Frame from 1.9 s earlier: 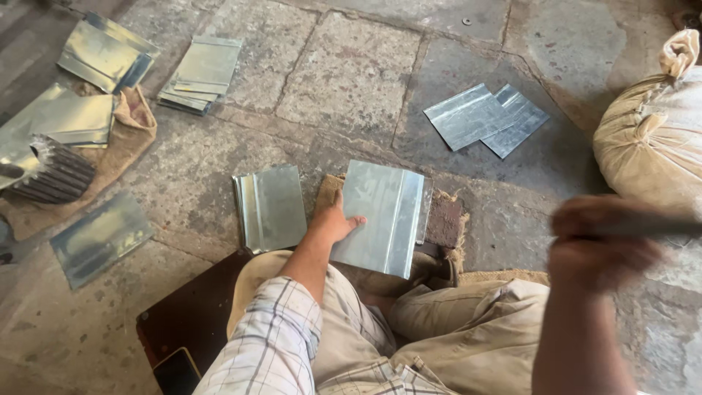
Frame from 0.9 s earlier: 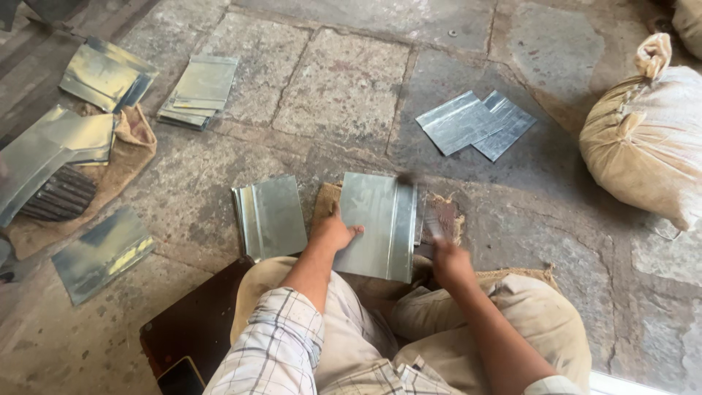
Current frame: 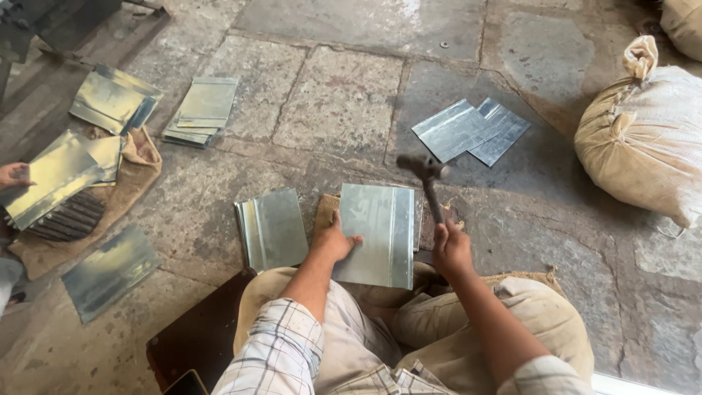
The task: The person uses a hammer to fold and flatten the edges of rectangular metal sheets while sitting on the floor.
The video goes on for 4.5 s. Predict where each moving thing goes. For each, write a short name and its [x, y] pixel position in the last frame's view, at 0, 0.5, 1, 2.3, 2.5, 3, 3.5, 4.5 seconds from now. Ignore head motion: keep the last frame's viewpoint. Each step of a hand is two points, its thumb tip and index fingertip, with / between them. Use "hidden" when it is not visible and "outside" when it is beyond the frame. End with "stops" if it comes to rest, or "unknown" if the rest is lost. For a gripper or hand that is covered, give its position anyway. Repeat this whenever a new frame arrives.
ball-peen hammer: [431, 195] [415, 200] [460, 242] [445, 245] [447, 249] [456, 247] [452, 246] [444, 246]
rectangular metal sheet: [375, 236] [376, 232] [381, 214] [478, 114] stops
rectangular metal sheet: [274, 228] [274, 228] [274, 228] [274, 228] [274, 228] [276, 220] [277, 220] [367, 195]
left hand: [364, 237]/[332, 206] [364, 234]/[332, 202] [349, 215]/[353, 221] [292, 192]/[279, 204] [270, 190]/[256, 197] [243, 228]/[238, 229] [238, 222]/[242, 224] [361, 154]/[362, 155]
right hand: [438, 222]/[438, 233] [429, 217]/[434, 230] [454, 250]/[456, 262] [429, 268]/[431, 275] [434, 264]/[435, 269] [441, 260]/[442, 266] [436, 257]/[436, 263] [431, 260]/[432, 267]

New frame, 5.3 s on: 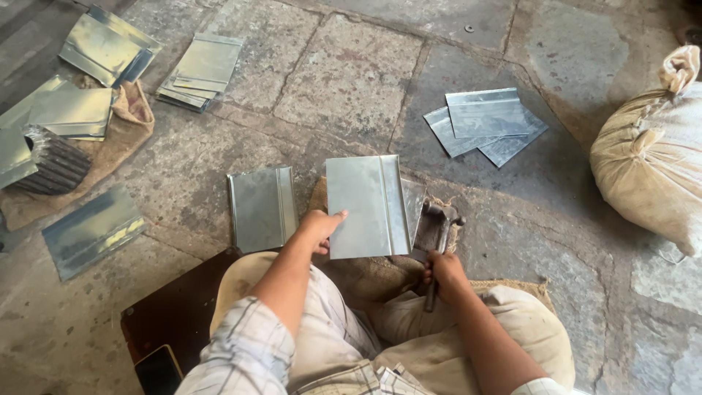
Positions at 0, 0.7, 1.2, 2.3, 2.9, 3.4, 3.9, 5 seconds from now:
ball-peen hammer: [441, 248] [649, 338] [515, 203] [408, 250] [598, 347] [647, 254] [456, 201] [602, 338]
rectangular metal sheet: [367, 206] [343, 174] [346, 174] [350, 177] [353, 177] [360, 184] [360, 185] [363, 193]
left hand: [343, 214]/[333, 225] [325, 181]/[300, 173] [327, 182]/[304, 175] [332, 182]/[310, 179] [333, 181]/[311, 180] [340, 184]/[314, 174] [343, 186]/[317, 172] [347, 193]/[319, 174]
right hand: [429, 250]/[428, 258] [598, 330]/[587, 313] [499, 233]/[496, 235] [407, 264]/[414, 266] [501, 268]/[501, 258] [613, 256]/[603, 237] [452, 235]/[453, 244] [547, 282]/[539, 265]

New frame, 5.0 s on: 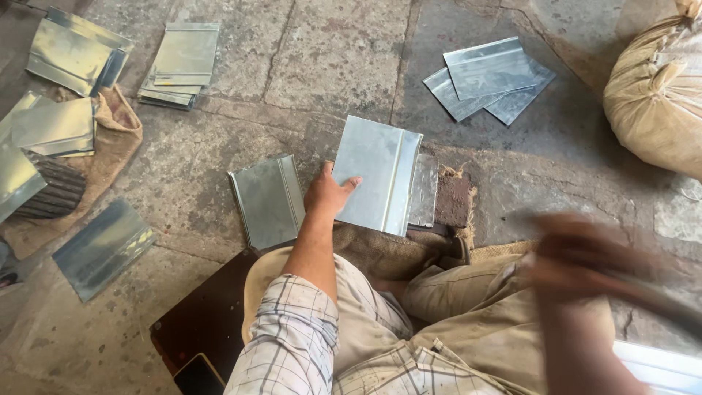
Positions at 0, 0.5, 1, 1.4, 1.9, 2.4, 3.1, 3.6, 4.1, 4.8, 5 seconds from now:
ball-peen hammer: [658, 305] outside [476, 177] outside [693, 183] [456, 193] [451, 189] outside [609, 118] [529, 108] [581, 134]
rectangular metal sheet: [375, 176] [376, 180] [376, 183] [376, 187] [378, 194] [376, 193] [376, 196] stops
left hand: [360, 180]/[327, 164] [358, 184]/[331, 169] [359, 175]/[331, 167] [358, 173]/[335, 168] [356, 174]/[332, 170] [358, 171]/[331, 168] [356, 171]/[331, 168] [358, 174]/[334, 178] stops
right hand: [593, 253]/[581, 236] [663, 186]/[661, 184] [473, 211]/[480, 221] [634, 253]/[633, 236] [622, 199]/[598, 191] [460, 221]/[463, 236] [456, 213]/[454, 228] [656, 238]/[617, 225] [603, 151]/[570, 185] [534, 148]/[513, 169] [544, 179]/[522, 176]

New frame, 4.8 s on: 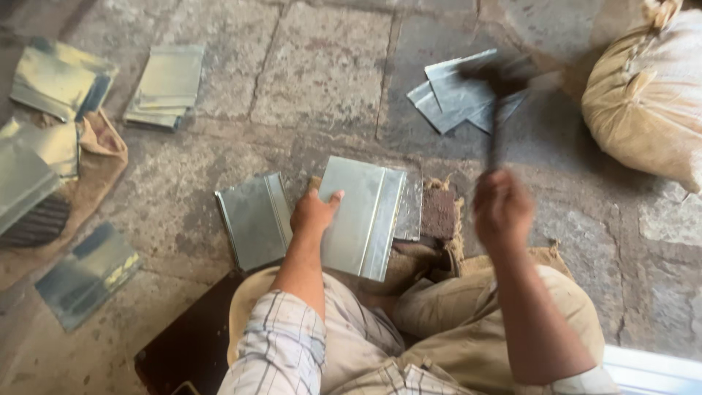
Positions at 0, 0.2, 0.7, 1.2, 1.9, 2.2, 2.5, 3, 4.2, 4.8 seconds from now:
ball-peen hammer: [496, 126] [545, 152] [501, 108] [443, 177] [436, 172] [600, 107] [429, 196] [530, 161] [584, 87] [531, 100]
right hand: [503, 165]/[486, 186] [512, 197]/[493, 193] [511, 157]/[494, 169] [453, 205]/[453, 217] [448, 203]/[448, 209] [549, 175]/[525, 174] [438, 219]/[439, 230] [511, 197]/[494, 211] [546, 161]/[531, 153] [518, 160]/[509, 173]

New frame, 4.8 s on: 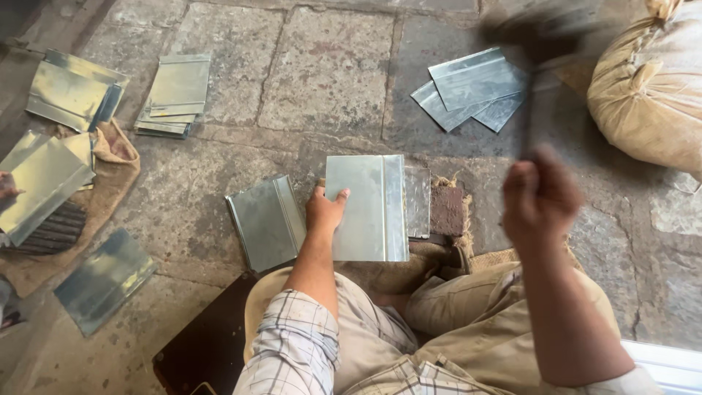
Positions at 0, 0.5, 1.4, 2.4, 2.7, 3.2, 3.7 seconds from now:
ball-peen hammer: [531, 104] [441, 181] [520, 87] [436, 195] [483, 125] [450, 180] [430, 205]
left hand: [347, 191]/[329, 189] [347, 191]/[327, 188] [349, 191]/[321, 177] stops
right hand: [519, 162]/[511, 175] [454, 218]/[458, 211] [524, 128]/[521, 116] [439, 207]/[437, 198] [480, 160]/[487, 145] [455, 196]/[468, 171] [444, 214]/[447, 190]

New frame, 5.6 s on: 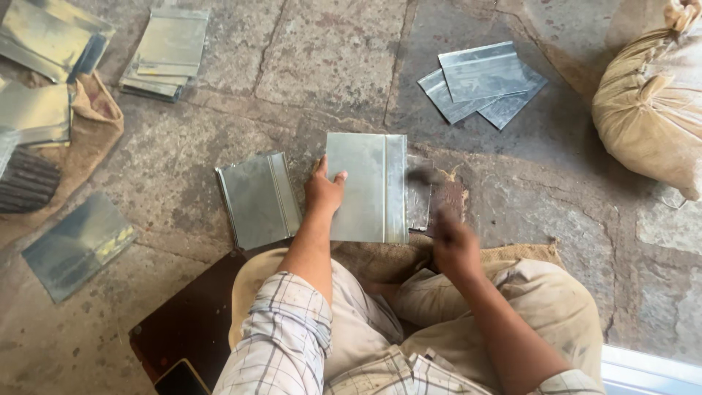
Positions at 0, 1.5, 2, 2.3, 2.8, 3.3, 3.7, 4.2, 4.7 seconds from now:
ball-peen hammer: [433, 203] [485, 156] [440, 203] [600, 144] [492, 152] [442, 192] [490, 209] [576, 173] [521, 155]
rectangular metal sheet: [366, 188] [362, 181] [360, 180] [361, 180] [360, 179] [360, 179] [359, 177] stops
left hand: [344, 173]/[322, 154] [341, 172]/[315, 156] [341, 172]/[313, 155] [340, 172]/[314, 155] [339, 170]/[312, 154] [337, 170]/[311, 155] stops
right hand: [448, 214]/[446, 214] [478, 186]/[497, 163] [443, 215]/[451, 196] [551, 178]/[550, 177] [484, 189]/[503, 165] [448, 215]/[460, 194] [464, 219]/[463, 220] [517, 201]/[516, 208] [505, 193]/[517, 181]

